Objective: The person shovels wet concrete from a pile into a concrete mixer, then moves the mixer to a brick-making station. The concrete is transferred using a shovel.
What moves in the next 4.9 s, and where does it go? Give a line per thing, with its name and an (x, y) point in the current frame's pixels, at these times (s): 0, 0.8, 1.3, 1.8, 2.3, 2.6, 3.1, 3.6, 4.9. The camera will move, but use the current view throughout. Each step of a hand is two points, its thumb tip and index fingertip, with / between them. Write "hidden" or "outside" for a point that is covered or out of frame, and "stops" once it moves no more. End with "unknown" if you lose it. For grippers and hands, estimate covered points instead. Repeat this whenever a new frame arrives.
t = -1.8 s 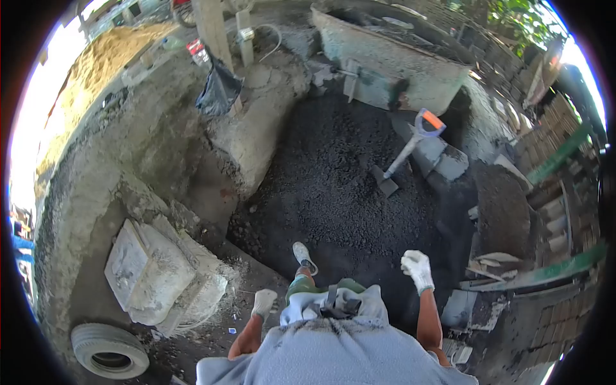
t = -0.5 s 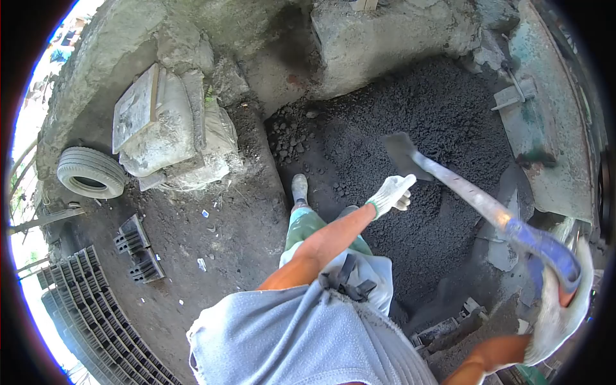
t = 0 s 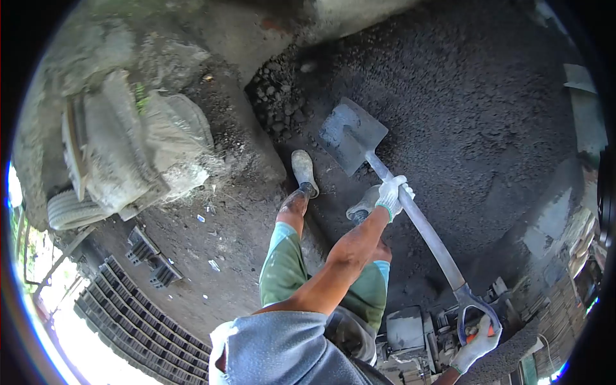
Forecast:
shovel with blue and orange handle: (409, 207) (345, 160) (354, 220) (75, 186) (227, 211) (393, 237) (232, 117) (327, 186) (333, 186)
left hand: (403, 176)/(400, 179) (335, 135)/(330, 135) (355, 206)/(348, 207) unknown
right hand: (489, 315)/(489, 317) (418, 229)/(419, 231) (442, 302)/(443, 300) (401, 335)/(399, 324) (463, 351)/(465, 349) outside (113, 272)/(111, 230) (414, 383)/(434, 371) (382, 277)/(383, 278)

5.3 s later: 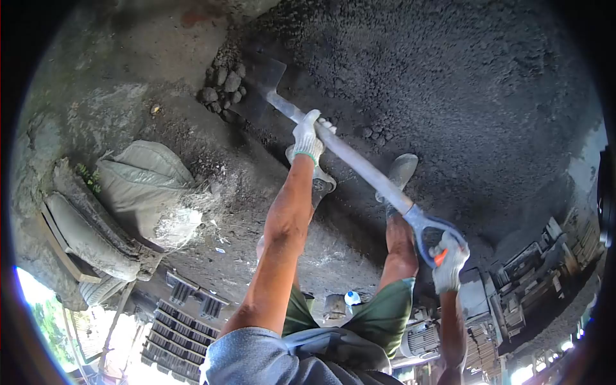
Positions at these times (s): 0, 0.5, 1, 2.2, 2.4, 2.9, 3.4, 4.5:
shovel with blue and orange handle: (342, 150) (337, 172) (382, 358) hidden hidden hidden hidden hidden
left hand: (318, 110)/(317, 116) (327, 150)/(321, 153) (388, 338)/(381, 328) unknown
right hand: (448, 232)/(448, 237) (471, 245)/(475, 245) outside unknown

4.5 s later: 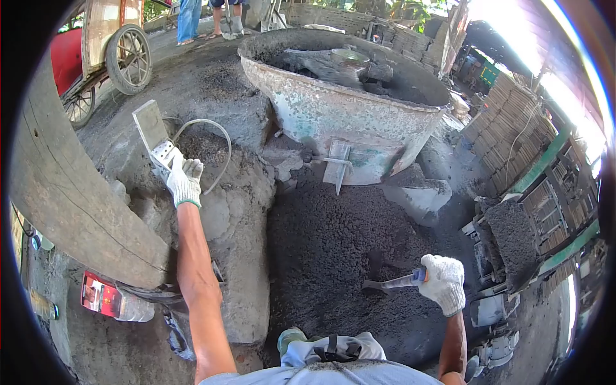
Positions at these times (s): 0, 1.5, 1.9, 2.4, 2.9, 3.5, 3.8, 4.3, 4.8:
shovel with blue and orange handle: (398, 282) (399, 281) (410, 281) (443, 280) (478, 254) (411, 157) (363, 105) (430, 151) (441, 234)
metal latch lever: (334, 161) (334, 161) (334, 161) (334, 161) (334, 161) (334, 161) (326, 146) (284, 140) (284, 140)
left hand: (177, 153)/(182, 159) (176, 153)/(183, 157) (185, 161)/(191, 164) (439, 288)/(434, 268) (499, 254)/(492, 239) (290, 268)/(284, 266) (287, 339)/(288, 341) (268, 284)/(267, 284) (321, 169)/(316, 162)
right hand: (422, 275)/(427, 268) (421, 281)/(425, 274) (429, 284)/(433, 277) (464, 277)/(470, 262) (452, 268)/(454, 255) (396, 163)/(401, 158) (357, 90)/(361, 88) (429, 129)/(435, 127) (452, 217)/(459, 214)

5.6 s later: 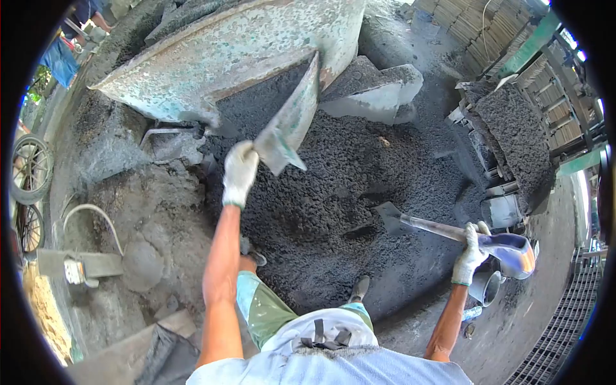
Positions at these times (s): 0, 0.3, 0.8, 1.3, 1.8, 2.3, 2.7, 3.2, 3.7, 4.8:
shovel with blue and orange handle: (448, 231) (465, 245) (461, 276) (435, 315) (458, 320) (474, 293) (349, 252) (383, 291) (413, 299) (395, 282)
metal mixer hatch door: (294, 116) (352, 113) (365, 70) stops
left hand: (255, 157)/(251, 144) (319, 279)/(310, 268) (330, 319)/(328, 314) (351, 318)/(348, 311) (406, 262)/(409, 264) (429, 228)/(423, 227) (291, 194)/(293, 201) (330, 236)/(330, 237) (375, 246)/(373, 249) (383, 248)/(382, 251)
right hand: (470, 229)/(481, 223) (477, 244)/(487, 233) (497, 293)/(505, 282) (473, 319)/(482, 307) (535, 367)/(552, 358) unknown

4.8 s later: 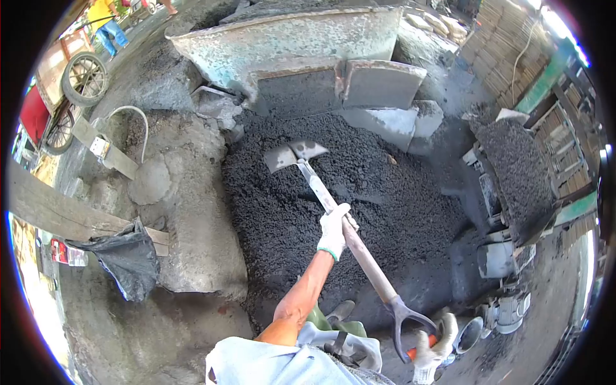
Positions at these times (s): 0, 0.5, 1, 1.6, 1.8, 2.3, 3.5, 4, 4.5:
shovel with blue and orange handle: (348, 236) (332, 163) (340, 204) (328, 178) (331, 195) (321, 171) (334, 194) (324, 200) (324, 194)
left hand: (347, 207)/(347, 211) (341, 145)/(339, 150) (352, 198)/(347, 197) (338, 160)/(335, 162) (341, 180)/(337, 181) (327, 154)/(325, 155) (343, 179)/(339, 181) (330, 184)/(327, 187) (329, 174)/(326, 178)
right hand: (421, 334)/(441, 321) (381, 270)/(381, 269) (376, 315)/(377, 314) (355, 274)/(356, 272) (354, 292)/(354, 292) (361, 267)/(363, 266) (368, 304)/(367, 306) (367, 302)/(366, 303) (366, 288)/(364, 291)

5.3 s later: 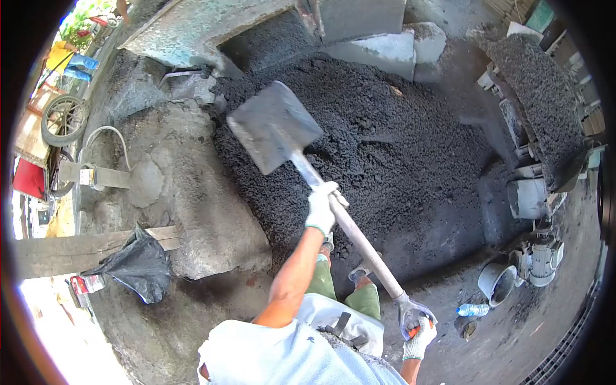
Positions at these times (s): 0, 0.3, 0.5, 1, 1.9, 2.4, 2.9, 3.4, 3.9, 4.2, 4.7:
shovel with blue and orange handle: (337, 210) (390, 239) (345, 176) (330, 188) (157, 87) (353, 234) (345, 168) (337, 235) (217, 131) (216, 148) (344, 226)
left hand: (336, 186)/(334, 190) (398, 231)/(397, 234) (342, 155)/(343, 158) (327, 165)/(328, 169) (156, 54)/(162, 60) (358, 216)/(355, 219) (343, 141)/(341, 143) (344, 221)/(341, 224) (198, 101)/(202, 109) (204, 109)/(207, 113) (348, 211)/(346, 214)
right hand: (421, 319)/(424, 316) (428, 366)/(430, 365) (414, 271)/(416, 270) (394, 279)/(396, 279) (352, 249)/(356, 230) (422, 345)/(427, 342) (384, 248)/(387, 248) (397, 340)/(402, 336) (365, 257)/(367, 251) (367, 267)/(372, 257) (416, 332)/(421, 328)

